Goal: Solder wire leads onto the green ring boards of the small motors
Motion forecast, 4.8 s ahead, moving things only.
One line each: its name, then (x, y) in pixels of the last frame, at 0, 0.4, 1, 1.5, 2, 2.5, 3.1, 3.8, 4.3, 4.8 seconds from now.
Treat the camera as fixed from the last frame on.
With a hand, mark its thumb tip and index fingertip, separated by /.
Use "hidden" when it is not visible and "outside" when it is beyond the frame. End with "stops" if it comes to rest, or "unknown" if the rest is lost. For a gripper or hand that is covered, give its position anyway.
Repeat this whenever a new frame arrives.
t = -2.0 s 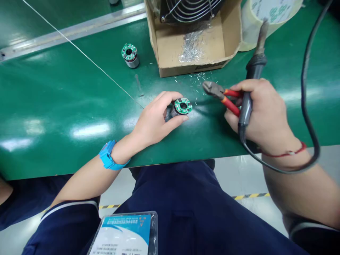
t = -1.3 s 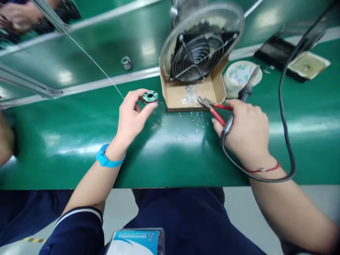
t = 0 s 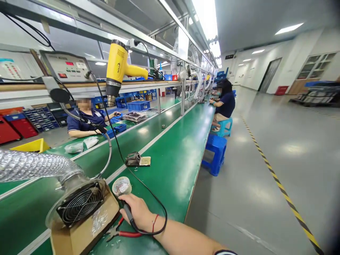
soldering iron: (128, 212) (132, 217) outside outside outside outside (135, 254) outside outside (136, 211)
right hand: (117, 214)/(119, 202) (116, 218)/(117, 205) outside outside outside outside outside outside outside (134, 221)/(126, 204)

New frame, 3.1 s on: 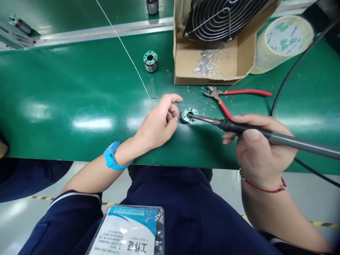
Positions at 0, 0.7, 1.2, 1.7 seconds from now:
soldering iron: (263, 135) (255, 137) (258, 132) (290, 92)
solder wire: (127, 55) (136, 65) (131, 74) (130, 67)
left hand: (169, 120)/(182, 104) (176, 121)/(190, 104) (181, 122)/(196, 112) (184, 125)/(195, 107)
right hand: (243, 128)/(234, 118) (232, 129)/(229, 120) (235, 124)/(231, 117) (259, 100)/(287, 62)

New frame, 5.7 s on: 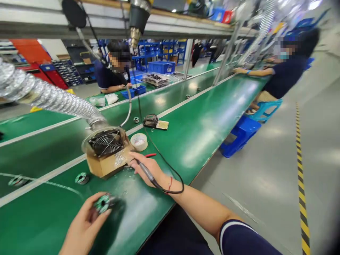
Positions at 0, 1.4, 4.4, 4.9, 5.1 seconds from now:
soldering iron: (146, 171) (137, 181) (131, 190) stops
small motor with green ring board: (104, 204) (127, 197) (124, 186) stops
left hand: (114, 201)/(110, 191) (130, 202)/(130, 189) unknown
right hand: (132, 163)/(128, 153) (123, 195)/(121, 175) (121, 194)/(118, 177) stops

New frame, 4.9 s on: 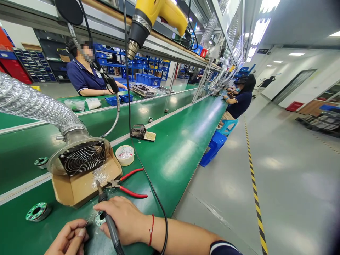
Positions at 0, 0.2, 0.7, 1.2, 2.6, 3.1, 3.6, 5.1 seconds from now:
soldering iron: (110, 224) (109, 225) (132, 213) (144, 202) (130, 193) (125, 194) (145, 172) (142, 189)
solder wire: hidden hidden outside outside (30, 229) (17, 242) outside outside
small motor with green ring board: (101, 218) (100, 220) (108, 217) (108, 217) (108, 217) (110, 215) (110, 215) (87, 231)
right hand: (97, 233)/(93, 208) (97, 233)/(93, 209) (117, 215)/(108, 202) (132, 205)/(129, 203) (123, 194)/(125, 194) (118, 193)/(120, 194) (136, 173)/(133, 164) (127, 192)/(125, 174)

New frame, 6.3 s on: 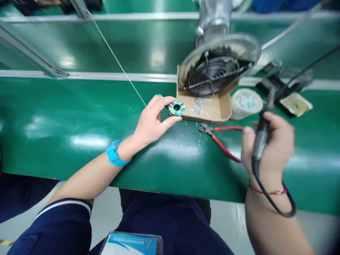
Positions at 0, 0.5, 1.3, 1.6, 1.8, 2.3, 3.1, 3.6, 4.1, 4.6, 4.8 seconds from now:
soldering iron: (253, 151) (251, 138) (262, 156) (246, 154) (242, 156) (234, 157) (231, 159) (214, 159) (209, 148) (202, 148) (199, 145)
small motor with green ring board: (158, 97) (158, 97) (174, 125) (202, 156) (204, 161) (203, 160) (204, 162) (187, 144) (196, 135) (190, 133) (192, 135)
small motor with green ring board: (176, 108) (139, 64) (131, 62) stops
small motor with green ring board: hidden hidden hidden (188, 67) (188, 67) (188, 67) (188, 67) (188, 67) (131, 63) (155, 91) (159, 95)
left hand: (180, 116)/(176, 102) (143, 69)/(139, 63) (175, 133)/(178, 120) (199, 167)/(202, 149) (198, 171)/(205, 153) (197, 169)/(204, 154) (197, 173)/(204, 154) (187, 148)/(188, 139) (146, 75)/(138, 70) (156, 95)/(157, 83) (164, 115)/(165, 105)

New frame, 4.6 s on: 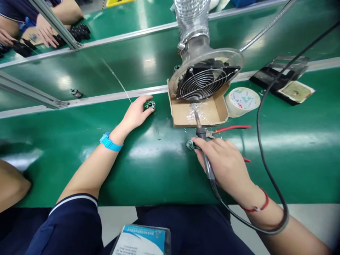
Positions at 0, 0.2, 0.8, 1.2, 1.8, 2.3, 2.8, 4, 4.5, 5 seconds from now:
soldering iron: (206, 157) (203, 153) (242, 161) (241, 163) (236, 167) (229, 162) (226, 162) (237, 174) (240, 157) (241, 145)
solder wire: (118, 80) (118, 80) (118, 80) (118, 80) (118, 80) (118, 80) (117, 104) (141, 122) (132, 117) (132, 117)
small motor with green ring board: (191, 145) (193, 145) (199, 160) (201, 166) (200, 168) (197, 161) (191, 153) stops
small motor with green ring board: hidden hidden (178, 81) (178, 81) (178, 81) (178, 81) (178, 81) (178, 81) (178, 81) (104, 83)
left hand: (152, 109)/(151, 98) (163, 129)/(162, 119) (201, 171)/(199, 150) (202, 178)/(207, 159) (202, 179)/(205, 162) (197, 170)/(198, 156) (177, 146)/(180, 147) (185, 156)/(193, 148) (177, 144)/(178, 137) (112, 77)/(101, 80)
right hand: (198, 151)/(193, 140) (195, 149)/(189, 138) (209, 153)/(212, 135) (205, 157)/(202, 138) (204, 159)/(202, 142) (196, 163)/(205, 136) (206, 156)/(201, 139) (225, 168)/(223, 161) unknown

